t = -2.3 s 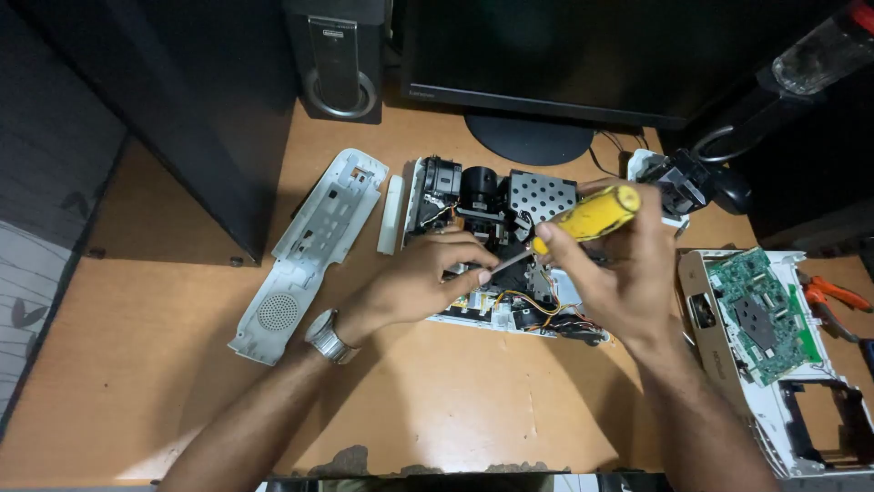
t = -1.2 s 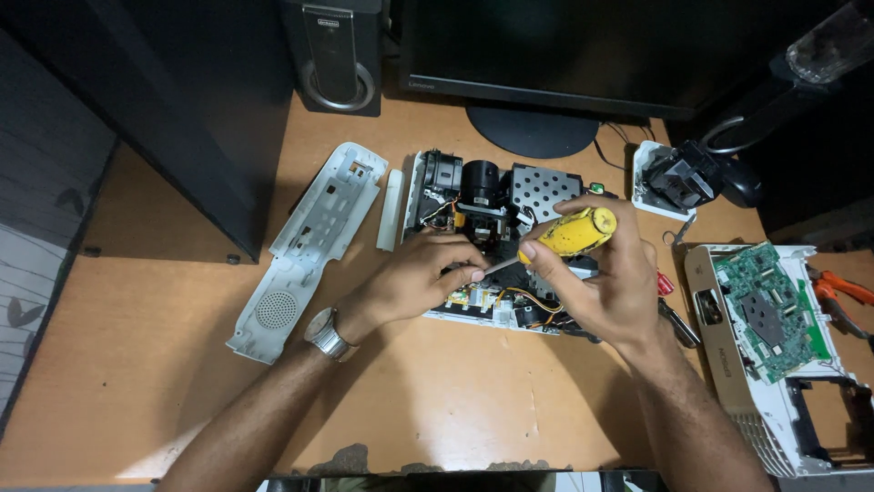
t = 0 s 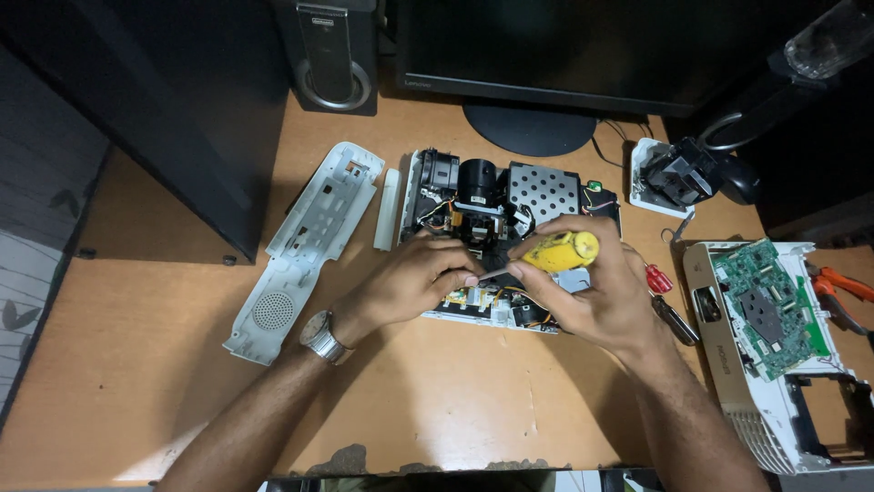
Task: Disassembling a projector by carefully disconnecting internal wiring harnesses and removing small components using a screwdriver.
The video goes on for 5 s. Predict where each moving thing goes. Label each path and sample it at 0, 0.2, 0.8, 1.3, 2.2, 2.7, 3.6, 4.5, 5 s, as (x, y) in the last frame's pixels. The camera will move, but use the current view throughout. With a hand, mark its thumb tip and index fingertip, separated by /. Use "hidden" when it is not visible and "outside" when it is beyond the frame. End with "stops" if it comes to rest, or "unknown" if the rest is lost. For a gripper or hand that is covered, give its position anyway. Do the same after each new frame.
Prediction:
yellow-handled screwdriver: (544, 256) (533, 246) (508, 240) (503, 239) (498, 229) (481, 253) (503, 250) (791, 219) (745, 200)
left hand: (478, 278)/(478, 280) (475, 280)/(473, 278) (476, 281)/(469, 279) (463, 277)/(476, 264) (437, 273)/(461, 275) (443, 271)/(462, 276) (469, 296)/(464, 288) (486, 276)/(500, 260) (481, 281)/(489, 264)
right hand: (519, 261)/(542, 228) (509, 256)/(543, 199) (472, 281)/(555, 217) (469, 247)/(557, 220) (469, 228)/(525, 214) (496, 269)/(482, 235) (496, 278)/(505, 240) (778, 205)/(810, 204) (717, 196)/(748, 188)

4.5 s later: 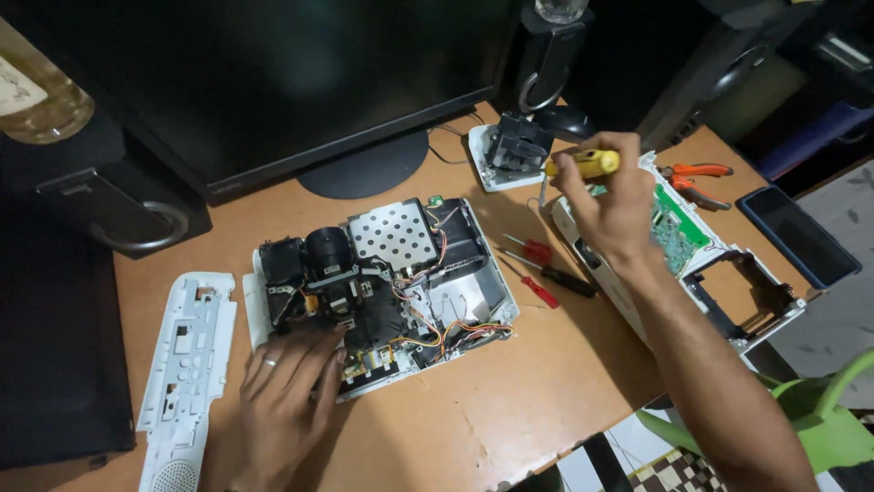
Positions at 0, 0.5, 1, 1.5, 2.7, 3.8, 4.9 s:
yellow-handled screwdriver: (578, 165) (547, 159) (546, 152) (507, 182) (402, 324) (359, 274) (311, 199)
left hand: (335, 354)/(342, 331) (335, 359)/(339, 338) (333, 358)/(339, 337) (324, 352)/(316, 336) (318, 343)/(313, 326) (310, 331)/(298, 313) (281, 315)/(288, 292)
right hand: (561, 158)/(584, 146) (524, 165)/(544, 147) (528, 154)/(551, 136) (513, 163)/(547, 144) (417, 313)/(448, 285) (348, 273)/(374, 224) (293, 197)/(309, 143)

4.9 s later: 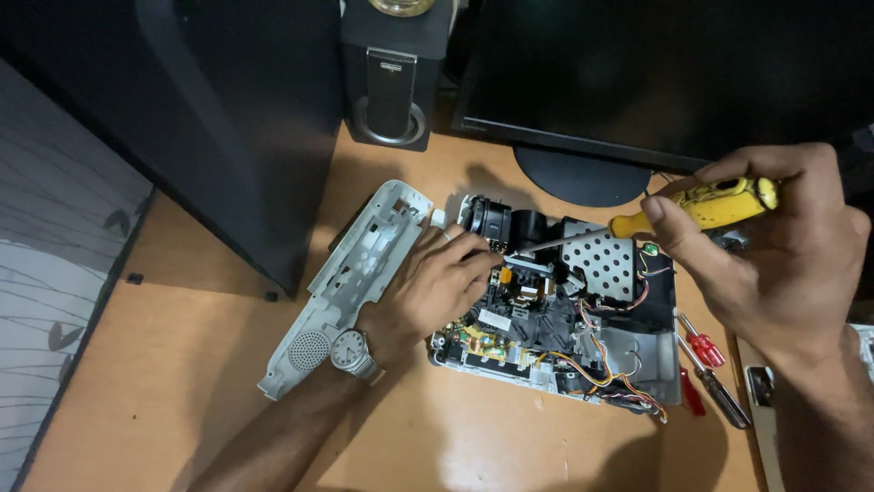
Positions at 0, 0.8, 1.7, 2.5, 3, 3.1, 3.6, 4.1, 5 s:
yellow-handled screwdriver: (669, 215) (586, 214) (554, 214) (547, 214) (554, 218) (552, 218) (547, 217) (541, 215) (543, 207)
left hand: (481, 272)/(500, 257) (466, 264)/(496, 253) (464, 267)/(498, 251) (479, 268)/(492, 259) (480, 264)/(497, 251) (479, 263)/(494, 256) (486, 265)/(494, 266) (478, 266)/(488, 262) (463, 270)/(494, 257)
right hand: (646, 201)/(722, 168) (566, 215)/(606, 176) (534, 225)/(561, 184) (533, 232)/(556, 189) (516, 237)/(592, 210) (513, 244)/(585, 206) (540, 241)/(549, 203) (527, 248)/(535, 186) (534, 218)/(541, 203)

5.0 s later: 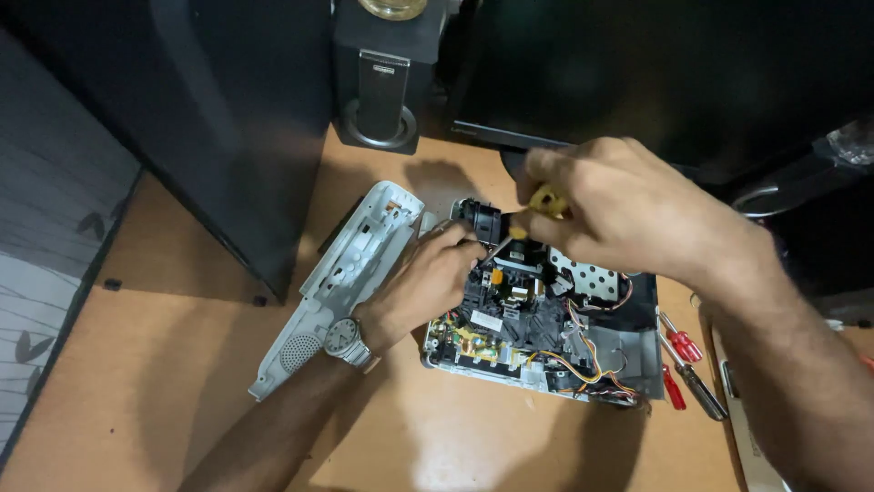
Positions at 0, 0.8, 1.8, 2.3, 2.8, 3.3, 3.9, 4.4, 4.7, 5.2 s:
yellow-handled screwdriver: (538, 208) (536, 212) (586, 202) (590, 211) (582, 192) (659, 193) (667, 191) (653, 187) (649, 187) (669, 198)
left hand: (455, 271)/(485, 258) (455, 273)/(488, 255) (480, 272)/(486, 257) (483, 268)/(482, 266) (490, 278)/(482, 265) (500, 282)/(494, 246) (481, 258)/(488, 232) (470, 244)/(458, 202) (470, 241)/(450, 218) (474, 239)/(452, 200)
right hand: (530, 219)/(535, 204) (501, 228)/(547, 200) (560, 209)/(587, 196) (560, 223)/(589, 207) (561, 212)/(600, 148) (631, 207)/(694, 140) (647, 199)/(716, 138) (631, 195)/(701, 137) (626, 196)/(698, 136) (644, 205)/(728, 145)

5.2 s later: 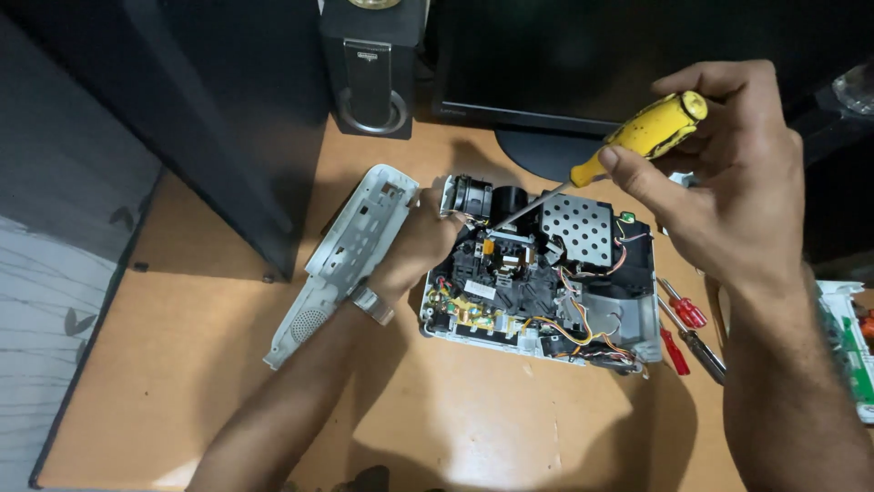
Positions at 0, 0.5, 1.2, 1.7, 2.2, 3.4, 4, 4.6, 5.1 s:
yellow-handled screwdriver: (621, 145) (651, 155) (609, 201) (585, 228) (563, 238) (547, 251) (542, 255) (541, 253) (525, 252)
left hand: (462, 211)/(443, 177) (463, 211)/(447, 192) (459, 223)/(441, 196) (455, 229)/(440, 198) (454, 234)/(440, 200) stops
right hand: (599, 154)/(671, 87) (626, 164)/(706, 97) (605, 212)/(682, 143) (583, 249)/(654, 183) (564, 263)/(615, 206) (539, 278)/(566, 233) (534, 287)/(564, 247) (537, 283)/(575, 228) (530, 286)/(533, 237)

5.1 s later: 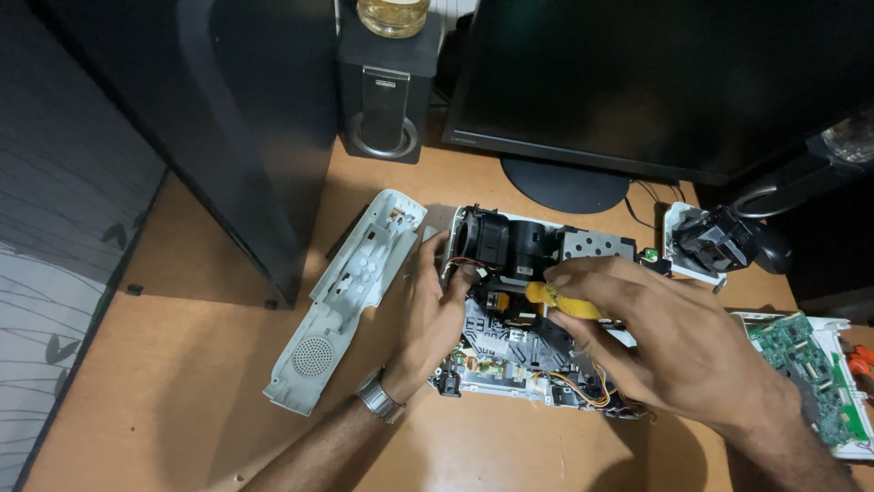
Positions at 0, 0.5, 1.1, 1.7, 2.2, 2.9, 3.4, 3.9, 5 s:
yellow-handled screwdriver: (553, 297) (553, 293) (520, 268) (515, 236) (521, 218) (509, 229) (520, 224) (520, 235) (516, 247)
left hand: (463, 268)/(448, 234) (466, 269)/(449, 233) (454, 270)/(443, 235) (447, 271)/(446, 248) (450, 263)/(448, 243) (472, 277)/(490, 229) (509, 263)/(503, 260) (487, 264)/(490, 268) (497, 263)/(491, 280)
right hand: (558, 331)/(563, 282) (560, 330)/(565, 280) (513, 285)/(534, 260) (511, 246)/(541, 203) (521, 229)/(547, 204) (491, 247)/(530, 209) (509, 236)/(535, 207) (505, 268)/(521, 207) (510, 282)/(501, 207)

